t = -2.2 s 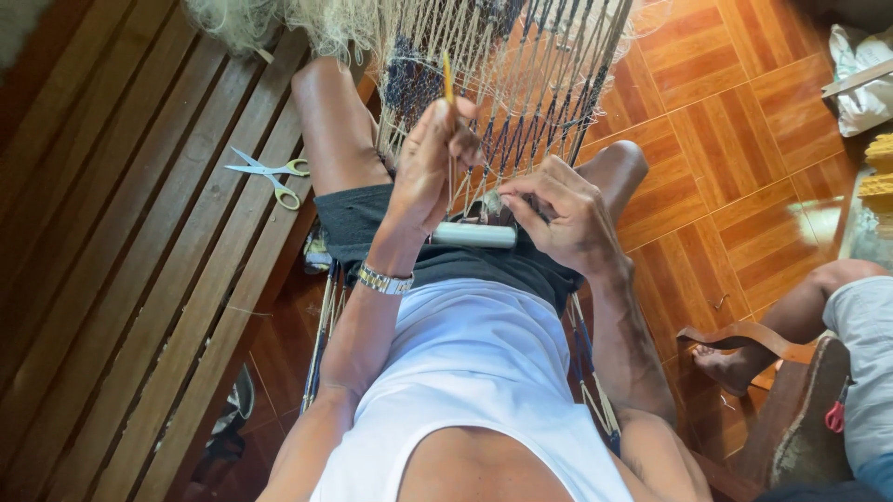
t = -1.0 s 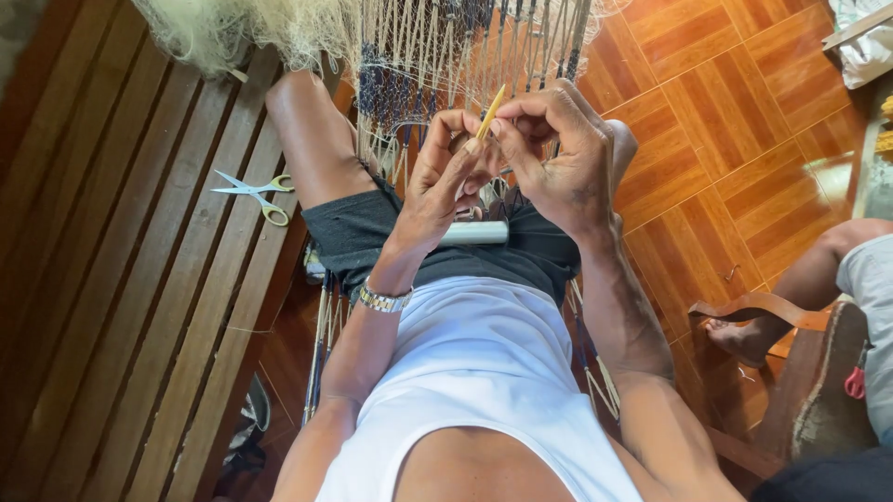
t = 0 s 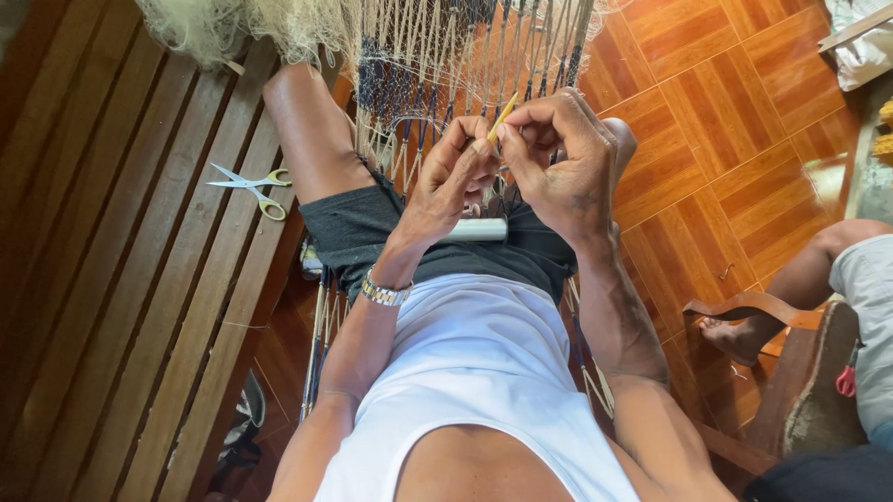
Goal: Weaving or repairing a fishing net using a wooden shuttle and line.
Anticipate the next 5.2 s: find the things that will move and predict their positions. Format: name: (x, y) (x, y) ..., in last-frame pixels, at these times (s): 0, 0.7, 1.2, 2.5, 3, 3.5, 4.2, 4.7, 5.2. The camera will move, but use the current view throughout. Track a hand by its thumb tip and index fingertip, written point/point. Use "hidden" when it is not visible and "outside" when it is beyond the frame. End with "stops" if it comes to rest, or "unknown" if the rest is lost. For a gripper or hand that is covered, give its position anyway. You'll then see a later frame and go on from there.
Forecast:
wooden netting shuttle: (497, 124) (455, 109) (416, 111) (410, 115) (405, 114) (479, 114) (518, 147) (501, 130) (505, 124)
thin clear fishing line: (497, 130) (479, 167) (450, 196) (465, 191) (457, 198) (469, 177) (537, 151) (502, 136) (504, 127)
left hand: (483, 144)/(489, 146) (449, 121)/(460, 117) (404, 103)/(406, 89) (400, 103)/(404, 90) (390, 103)/(394, 89) (462, 127)/(479, 120) (492, 157)/(513, 168) (476, 150)/(511, 170) (491, 154)/(508, 156)
right hand: (506, 121)/(512, 133) (485, 164)/(484, 161) (455, 200)/(457, 203) (475, 194)/(473, 193) (466, 201)/(468, 208) (478, 183)/(473, 177) (549, 146)/(557, 140) (504, 126)/(524, 121) (510, 116)/(523, 128)

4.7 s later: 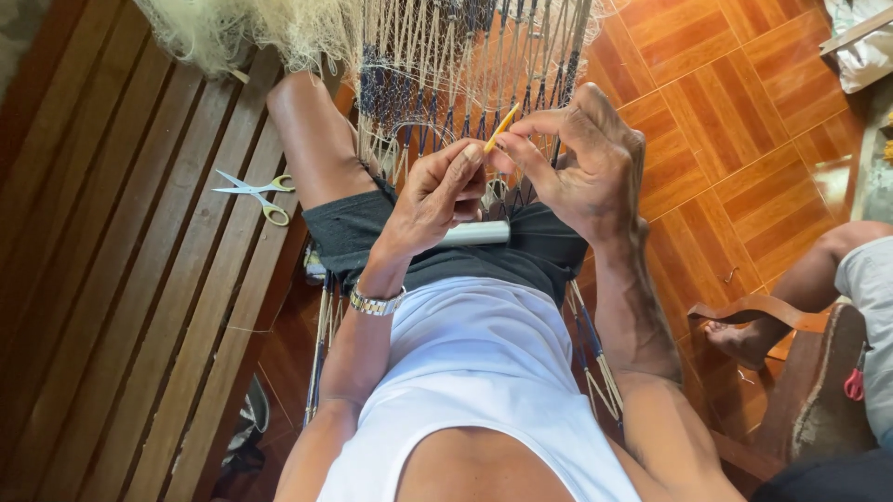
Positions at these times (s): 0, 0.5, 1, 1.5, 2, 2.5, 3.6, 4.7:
wooden netting shuttle: (498, 134) (503, 129) (403, 115) (405, 124) (483, 110) (492, 118) (484, 122) (417, 118)
thin clear fishing line: (500, 139) (501, 131) (454, 189) (462, 191) (477, 172) (491, 118) (492, 124) (472, 187)
left hand: (475, 154)/(509, 173) (489, 157)/(507, 160) (394, 110)/(426, 101) (388, 112)/(409, 92) (467, 129)/(491, 142) (473, 139)/(483, 134) (475, 139)/(488, 147) (402, 104)/(413, 90)
right hand: (501, 130)/(521, 125) (507, 120)/(520, 132) (461, 196)/(461, 196) (473, 191)/(473, 185) (487, 170)/(483, 167) (496, 115)/(506, 107) (502, 118)/(513, 129) (483, 187)/(487, 190)

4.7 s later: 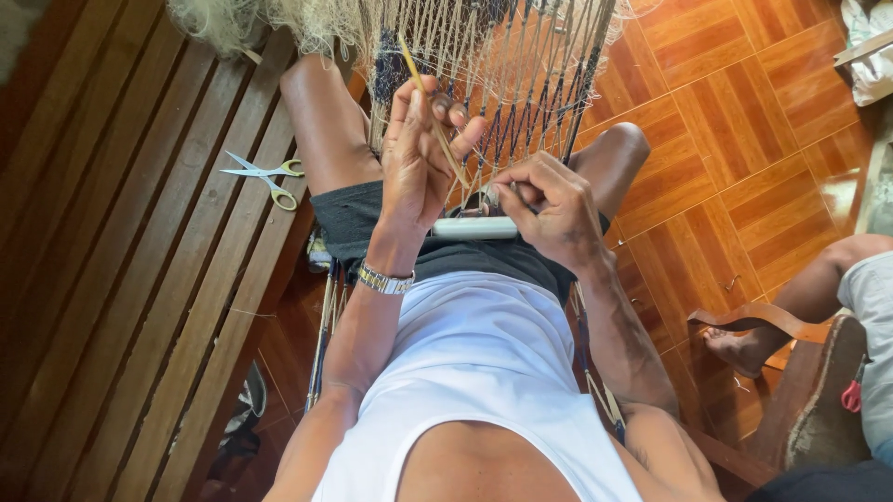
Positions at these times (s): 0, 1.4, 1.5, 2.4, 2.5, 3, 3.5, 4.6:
wooden netting shuttle: (434, 112) (526, 123) (525, 123) (416, 112) (414, 114) (454, 100) (494, 105) (513, 120)
thin clear fishing line: (486, 184) (526, 131) (524, 131) (456, 201) (454, 203) (481, 165) (518, 118) (516, 117)
left hand: (420, 97)/(432, 83) (495, 150)/(525, 158) (498, 153)/(525, 148) (408, 102)/(426, 97) (404, 101)/(423, 99) (451, 108)/(476, 122) (476, 128)/(509, 138) (495, 142)/(499, 135)
right hand: (497, 185)/(501, 188) (526, 126)/(544, 127) (522, 123)/(541, 132) (465, 202)/(460, 206) (464, 206)/(459, 210) (494, 168)/(495, 166) (529, 116)/(534, 117) (523, 115)/(532, 123)

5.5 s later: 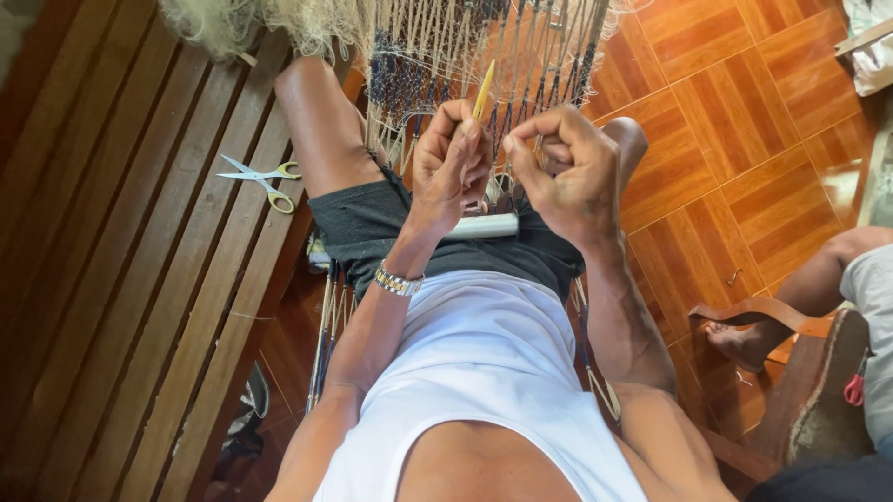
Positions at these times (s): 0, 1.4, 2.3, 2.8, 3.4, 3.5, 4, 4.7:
wooden netting shuttle: (480, 103) (499, 105) (512, 119) (517, 128) (404, 90) (404, 90) (408, 93) (397, 104)
thin clear fishing line: (501, 141) (483, 174) (515, 123) (520, 128) (455, 194) (454, 191) (489, 171) (468, 195)
left hand: (472, 125)/(483, 122) (482, 125)/(503, 111) (501, 149)/(527, 155) (498, 152)/(521, 167) (402, 94)/(420, 83) (398, 95)/(417, 82) (398, 97)/(422, 88) (382, 96)/(395, 79)
right hand: (513, 140)/(513, 135) (482, 177)/(478, 172) (519, 115)/(531, 116) (527, 120)/(541, 136) (457, 204)/(459, 202) (460, 199)/(462, 196) (497, 175)/(499, 170) (475, 199)/(471, 198)

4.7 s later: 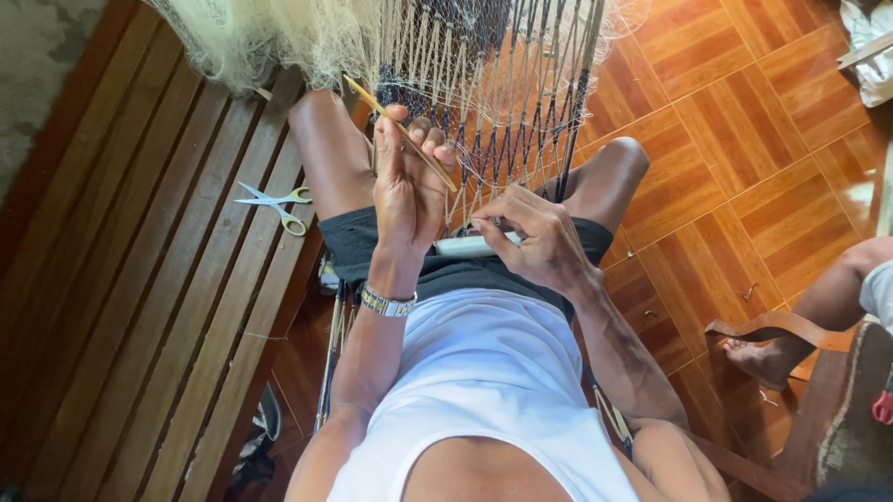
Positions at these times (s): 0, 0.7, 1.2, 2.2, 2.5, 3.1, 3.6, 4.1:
wooden netting shuttle: (400, 132) (480, 129) (491, 142) (467, 165) (463, 155) (486, 160) (500, 139) (448, 124)
thin clear fishing line: (467, 216) (491, 198) (495, 152) (460, 146) (458, 143) (486, 150) (498, 133) (472, 177)
left hand: (385, 126)/(398, 110) (463, 155)/(500, 161) (468, 162)/(483, 149) (467, 163)/(477, 154) (466, 161)/(477, 159) (487, 167)/(493, 171) (495, 160)/(504, 157) (443, 136)/(456, 120)
right hand: (475, 219)/(471, 219) (503, 198)/(499, 198) (499, 145)/(498, 142) (469, 143)/(469, 137) (463, 145)/(463, 141) (490, 153)/(486, 146) (504, 143)/(501, 127) (479, 176)/(482, 169)

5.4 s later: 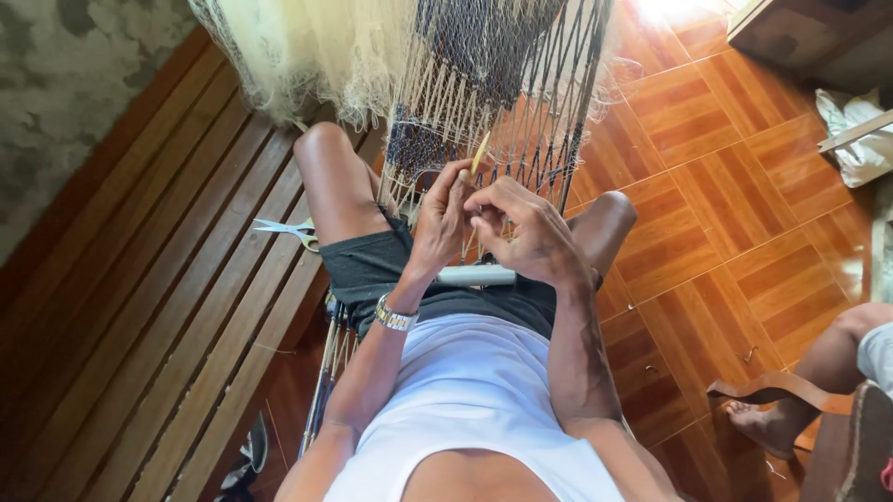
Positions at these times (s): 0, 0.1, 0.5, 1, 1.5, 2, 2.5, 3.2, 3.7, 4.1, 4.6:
wooden netting shuttle: (477, 159) (474, 156) (487, 163) (465, 155) (469, 150) (458, 145) (476, 172) (479, 175) (446, 146) (416, 150) (423, 150)
thin clear fishing line: (467, 212) (467, 208) (508, 159) (504, 169) (472, 202) (473, 196) (481, 161) (481, 161) (462, 187) (447, 223) (468, 216)
left hand: (463, 175)/(480, 162) (459, 174)/(474, 162) (480, 191)/(485, 188) (458, 176)/(484, 183) (460, 176)/(479, 199) (448, 170)/(476, 186) (462, 180)/(487, 203) (467, 177)/(491, 203) (434, 162)/(469, 175) (414, 157)/(431, 154) (417, 158)/(436, 160)
right hand: (475, 221)/(467, 210) (478, 216)/(466, 203) (520, 161)/(517, 145) (518, 170)/(520, 165) (470, 211)/(463, 136) (486, 192)/(480, 192) (485, 162)/(484, 150) (487, 162)/(483, 148) (477, 195)/(470, 189) (452, 230)/(448, 225) (475, 221)/(473, 217)

